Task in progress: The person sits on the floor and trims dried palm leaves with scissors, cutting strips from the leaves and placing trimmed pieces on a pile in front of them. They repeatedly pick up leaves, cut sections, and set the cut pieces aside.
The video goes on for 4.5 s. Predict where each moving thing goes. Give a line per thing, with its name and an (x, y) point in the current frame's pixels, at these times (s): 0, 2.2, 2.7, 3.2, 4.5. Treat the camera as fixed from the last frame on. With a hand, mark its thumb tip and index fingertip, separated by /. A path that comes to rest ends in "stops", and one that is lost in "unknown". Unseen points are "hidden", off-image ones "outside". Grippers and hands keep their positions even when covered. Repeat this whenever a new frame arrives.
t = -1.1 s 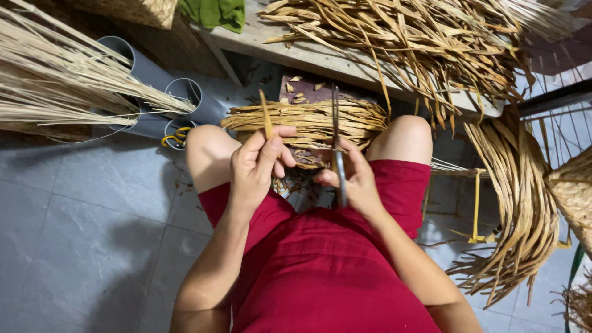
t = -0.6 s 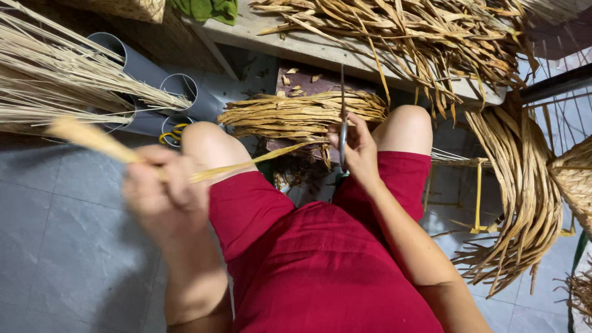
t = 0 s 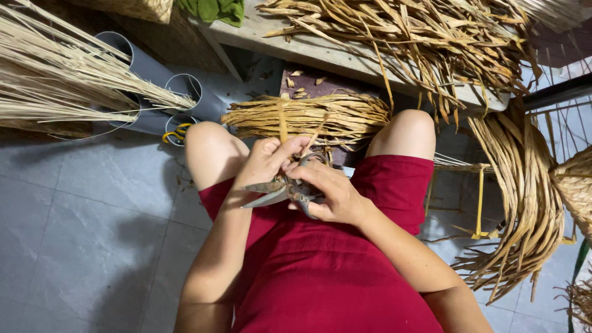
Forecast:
metal scissors: (289, 190) (327, 161) (330, 164) (333, 161) (334, 161)
dried palm leaf strip: hidden hidden hidden (293, 117) (286, 107)
right hand: (295, 203)/(294, 172) (322, 164)/(321, 168) (327, 167)/(321, 167) (329, 166)/(323, 165) (327, 167)/(327, 158)

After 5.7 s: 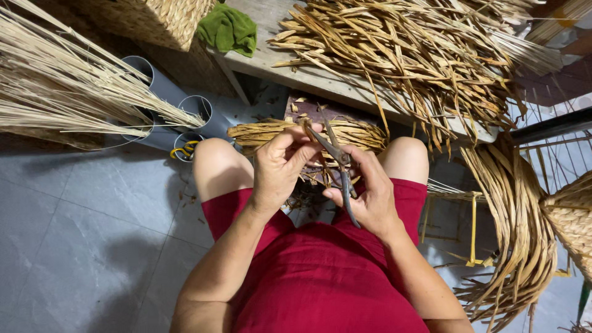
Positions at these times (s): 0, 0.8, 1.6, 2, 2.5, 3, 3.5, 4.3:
metal scissors: (341, 162) (335, 165) (331, 198) (362, 165) (324, 174) (334, 161) (323, 192) (339, 149)
dried palm leaf strip: (313, 143) (321, 154) (267, 145) (230, 155) (300, 172) (266, 164) (247, 161) (219, 156)
left hand: (314, 145)/(316, 135) (319, 155)/(320, 151) (226, 124)/(230, 117) (97, 138)/(121, 133) (304, 160)/(304, 163) (261, 170)/(271, 170) (242, 166)/(251, 166) (195, 173)/(205, 169)
right hand: (323, 191)/(345, 146) (320, 197)/(339, 154) (335, 215)/(319, 197) (357, 172)/(349, 165) (310, 194)/(324, 163) (337, 167)/(324, 158) (328, 194)/(307, 191) (323, 161)/(336, 141)

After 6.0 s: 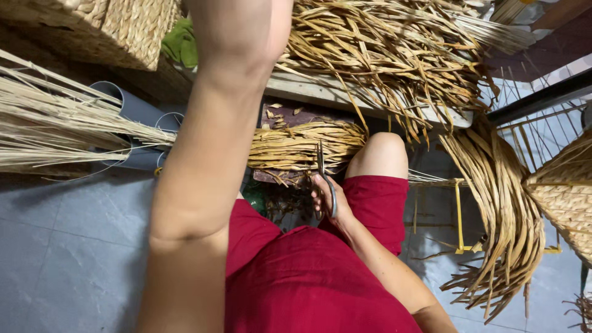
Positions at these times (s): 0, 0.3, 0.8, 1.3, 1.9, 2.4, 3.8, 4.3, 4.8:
metal scissors: (323, 179) (322, 179) (315, 179) (316, 179) (335, 166) (341, 179) (334, 203) (311, 178) (308, 191)
dried palm leaf strip: hidden hidden hidden hidden hidden (283, 146) (218, 124) (263, 144) (262, 173)
right hand: (317, 177)/(312, 182) (316, 179)/(311, 183) (309, 180)/(307, 184) (310, 182)/(307, 184) (337, 161)/(327, 161) (345, 174)/(332, 178) (330, 215)/(326, 207) (299, 197)/(305, 177) (302, 209)/(303, 185)

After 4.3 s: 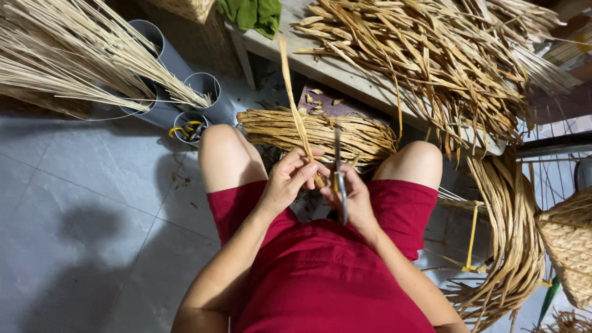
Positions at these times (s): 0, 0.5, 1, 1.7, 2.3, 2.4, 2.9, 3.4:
metal scissors: (339, 174) (330, 185) (340, 166) (330, 168) (319, 181) (338, 172) (292, 227) (337, 197)
dried palm leaf strip: (302, 130) (296, 159) (313, 177) (313, 185) (233, 170) (188, 171) (293, 240) (277, 210)
left hand: (313, 162)/(321, 151) (281, 133)/(295, 125) (306, 158)/(313, 153) (309, 168)/(314, 165) (180, 154)/(189, 147) (100, 156)/(117, 149) (307, 158)/(324, 162) (282, 153)/(294, 149)
right hand: (323, 190)/(331, 171) (321, 202)/(325, 179) (323, 194)/(343, 153) (315, 194)/(333, 156) (323, 194)/(323, 172) (340, 186)/(343, 162) (297, 225)/(293, 209) (325, 210)/(334, 181)

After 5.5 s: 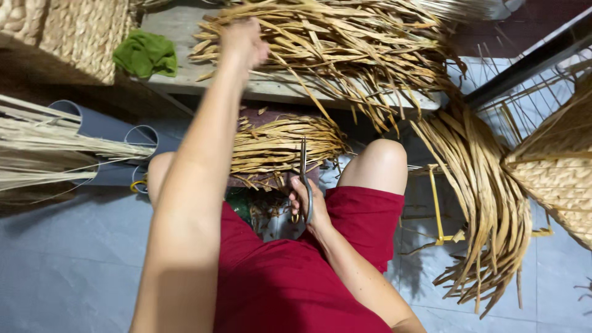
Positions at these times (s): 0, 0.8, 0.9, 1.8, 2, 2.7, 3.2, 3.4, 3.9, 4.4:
metal scissors: (302, 180) (300, 181) (299, 181) (301, 179) (309, 179) (298, 184) (300, 182) (299, 178) (303, 177) (306, 198)
dried palm leaf strip: (310, 42) (364, 36) (363, 36) hidden hidden hidden hidden hidden hidden hidden
dried palm leaf strip: hidden hidden hidden hidden hidden hidden hidden hidden (265, 138) (271, 151)
left hand: (256, 15)/(262, 25) outside outside (321, 52)/(314, 25) (265, 90)/(267, 80) (208, 146)/(211, 141) (156, 192)/(155, 187) (160, 214)/(161, 209) (146, 171)/(142, 166) (185, 151)/(193, 140)
right hand: (294, 180)/(292, 183) (291, 184)/(289, 185) (290, 184)/(289, 185) (292, 182)/(290, 182) (299, 181)/(298, 183) (291, 187)/(291, 190) (293, 184)/(291, 188) (290, 177)/(294, 186) (291, 189)/(292, 175) (296, 215)/(297, 197)

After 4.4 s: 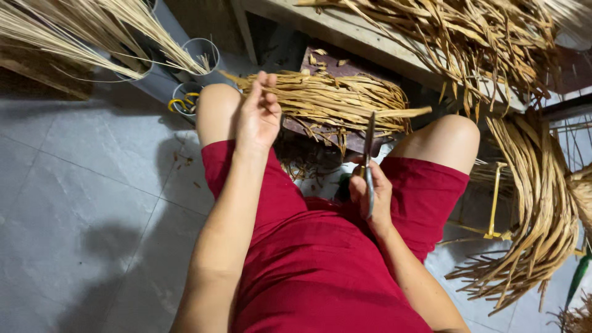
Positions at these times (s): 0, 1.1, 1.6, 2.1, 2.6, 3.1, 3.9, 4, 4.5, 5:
metal scissors: (367, 165) (429, 221) (384, 184) (351, 168) (334, 169) (342, 159) (323, 156) (325, 156) (312, 172) (322, 191)
dried palm leaf strip: (338, 109) (278, 143) (307, 169) (309, 175) (306, 167) (303, 169) (307, 175) (308, 175) (248, 154) (292, 216)
left hand: (253, 82)/(261, 73) (203, 95)/(205, 71) (264, 130)/(273, 110) (267, 137)/(272, 112) (282, 131)/(286, 115) (293, 138)/(294, 121) (301, 148)/(301, 143) (305, 149)/(305, 146) (188, 131)/(197, 131) (254, 119)/(266, 115)
right hand: (353, 177)/(355, 162) (423, 247)/(429, 222) (369, 229)/(385, 172) (334, 210)/(352, 153) (320, 193)/(322, 165) (322, 187)/(340, 141) (307, 187)/(323, 144) (308, 186)/(321, 145) (314, 186)/(312, 164) (324, 193)/(328, 172)

